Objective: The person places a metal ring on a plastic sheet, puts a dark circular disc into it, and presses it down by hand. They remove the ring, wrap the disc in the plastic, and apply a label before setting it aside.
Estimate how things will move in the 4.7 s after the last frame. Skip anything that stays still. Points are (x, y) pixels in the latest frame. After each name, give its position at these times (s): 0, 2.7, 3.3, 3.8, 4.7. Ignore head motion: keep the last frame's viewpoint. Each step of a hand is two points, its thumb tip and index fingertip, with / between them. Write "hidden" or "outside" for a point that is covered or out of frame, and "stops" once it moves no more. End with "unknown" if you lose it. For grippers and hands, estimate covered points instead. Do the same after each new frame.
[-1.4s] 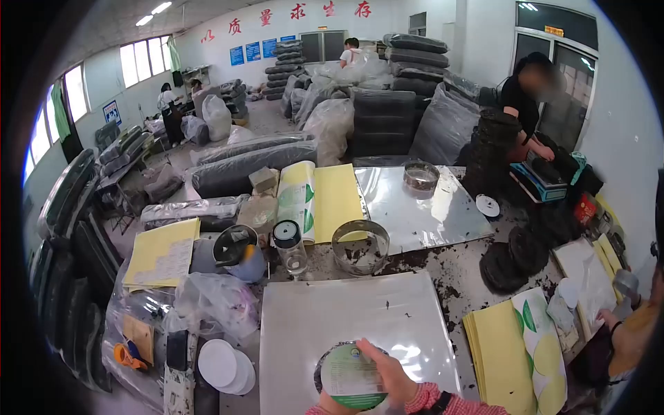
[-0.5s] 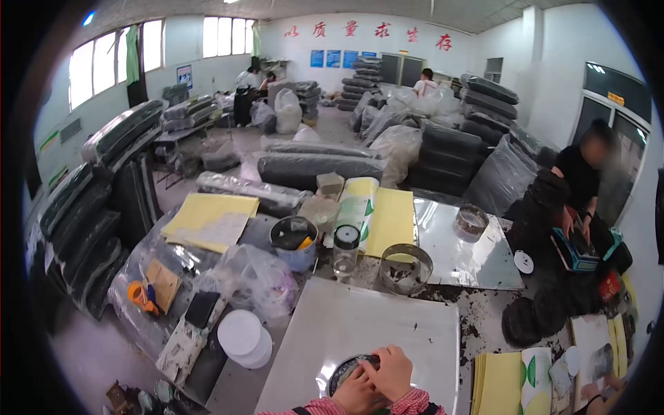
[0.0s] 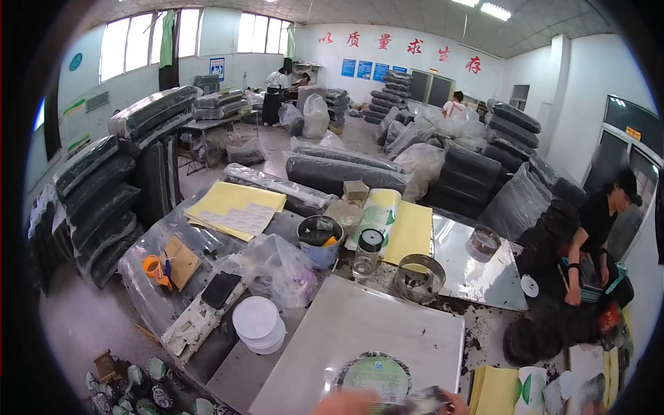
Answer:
small metal ring mold: (415, 404) hidden (225, 238) stops
large metal ring mold: (419, 278) (419, 278) (437, 310) (390, 382) outside
clear plastic sheet: hidden (376, 313) (376, 313) (376, 313) (371, 375)

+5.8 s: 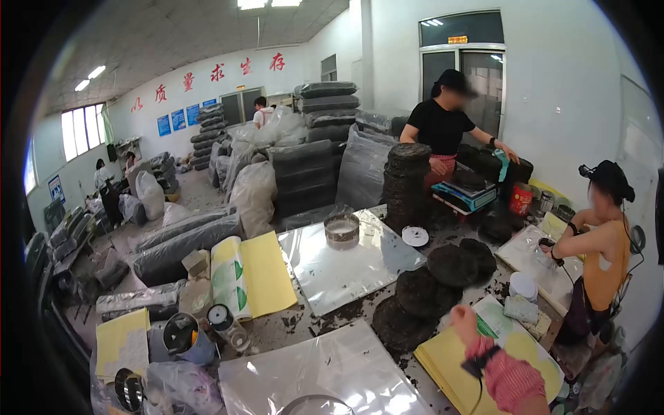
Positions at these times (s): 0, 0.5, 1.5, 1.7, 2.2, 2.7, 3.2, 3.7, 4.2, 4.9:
clear plastic sheet: (316, 382) (316, 382) (316, 382) (316, 382) (316, 382) (316, 382) (316, 382) (316, 382) (316, 382) (316, 396)
dark circular disc: (453, 266) (459, 261) outside outside (315, 413) (315, 413) hidden hidden hidden hidden
dark circular disc: hidden hidden (451, 268) (451, 268) (451, 268) (449, 264) outside stops

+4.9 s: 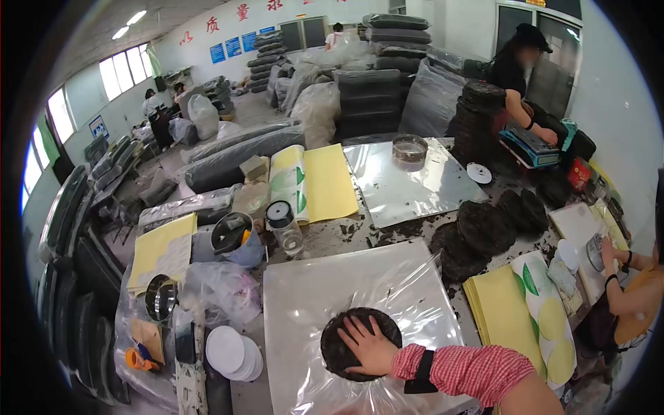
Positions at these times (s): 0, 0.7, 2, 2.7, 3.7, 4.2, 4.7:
clear plastic sheet: (357, 319) (359, 325) (358, 339) stops
round green label: hidden hidden (527, 274) (535, 277) (356, 343) stops

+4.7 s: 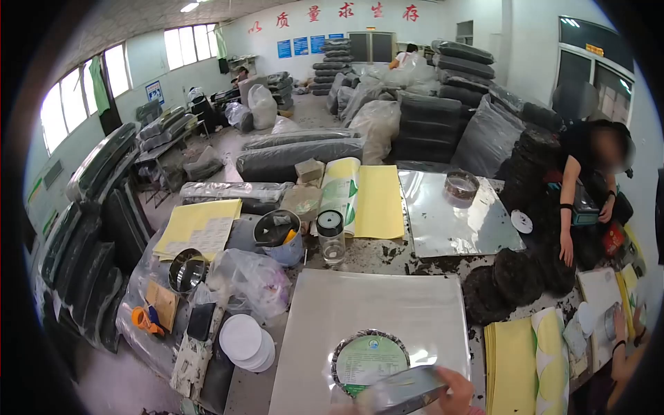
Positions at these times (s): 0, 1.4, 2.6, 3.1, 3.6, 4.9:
large metal ring mold: hidden (377, 398) (380, 357) stops
clear plastic sheet: hidden (366, 360) (381, 353) (385, 333) stops
dark circular disc: (517, 276) (517, 276) (517, 276) (517, 276) hidden (377, 357)

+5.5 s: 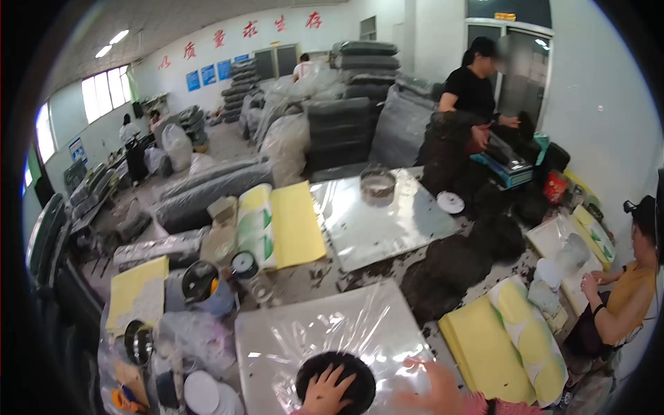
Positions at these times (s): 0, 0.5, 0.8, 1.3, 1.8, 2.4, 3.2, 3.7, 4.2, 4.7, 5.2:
clear plastic sheet: (334, 358) (334, 358) (334, 358) (334, 358) (331, 365) (332, 372) (340, 367) (338, 380) (343, 388) stops
dark circular disc: (458, 261) (449, 254) (333, 382) (340, 387) stops
yellow sheet of round labels: (529, 339) (529, 339) (529, 339) (529, 339) (529, 339) (529, 339) (529, 339) (529, 339) (529, 339) (523, 323) (534, 335)
left hand: (349, 401)/(353, 375) (337, 394)/(330, 365) (303, 388)/(290, 364) (319, 392)/(315, 373) (302, 383)/(292, 365) (278, 412)/(267, 391) (337, 403)/(308, 370) (338, 388)/(325, 364) (356, 399)/(343, 375) (360, 404)/(351, 374) (363, 402)/(350, 374)
right hand: (403, 398)/(405, 374) (460, 288)/(454, 271) (367, 411)/(353, 404) (327, 412)/(317, 380) (326, 408)/(313, 376) (352, 395)/(348, 375) (344, 396)/(338, 381) (338, 393)/(329, 382) (357, 392)/(356, 382) (523, 340)/(544, 332) (538, 394)/(545, 385)

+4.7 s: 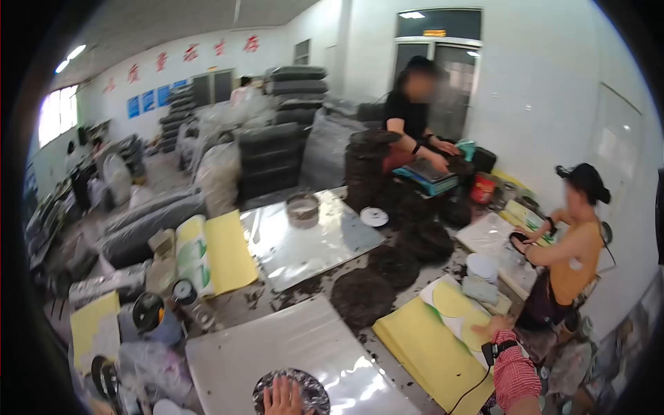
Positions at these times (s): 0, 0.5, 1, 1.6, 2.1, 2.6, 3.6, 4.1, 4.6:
large metal ring mold: (292, 396) (292, 396) (292, 396) (292, 396) (292, 396) outside (330, 395) (321, 404) outside
clear plastic sheet: (292, 395) (292, 395) (292, 395) (292, 395) (292, 395) (292, 395) outside hidden hidden
dark circular disc: (292, 396) (292, 396) (292, 396) (292, 396) (292, 396) (292, 396) outside hidden hidden
round green label: hidden (511, 354) (569, 311) (285, 399) (282, 399) (282, 402) hidden hidden hidden
yellow sheet of round labels: (464, 316) (478, 325) (472, 328) stops
left hand: (311, 410)/(295, 383) (313, 409)/(294, 383) (318, 408)/(299, 382) (278, 395)/(288, 383) (271, 395)/(268, 381) outside outside outside outside
right hand: (466, 331)/(487, 321) (498, 377)/(502, 367) (565, 313)/(563, 312) (303, 414)/(292, 387) (277, 414)/(270, 394) (334, 414)/(320, 400) (336, 389)/(338, 384) outside/(331, 401) outside

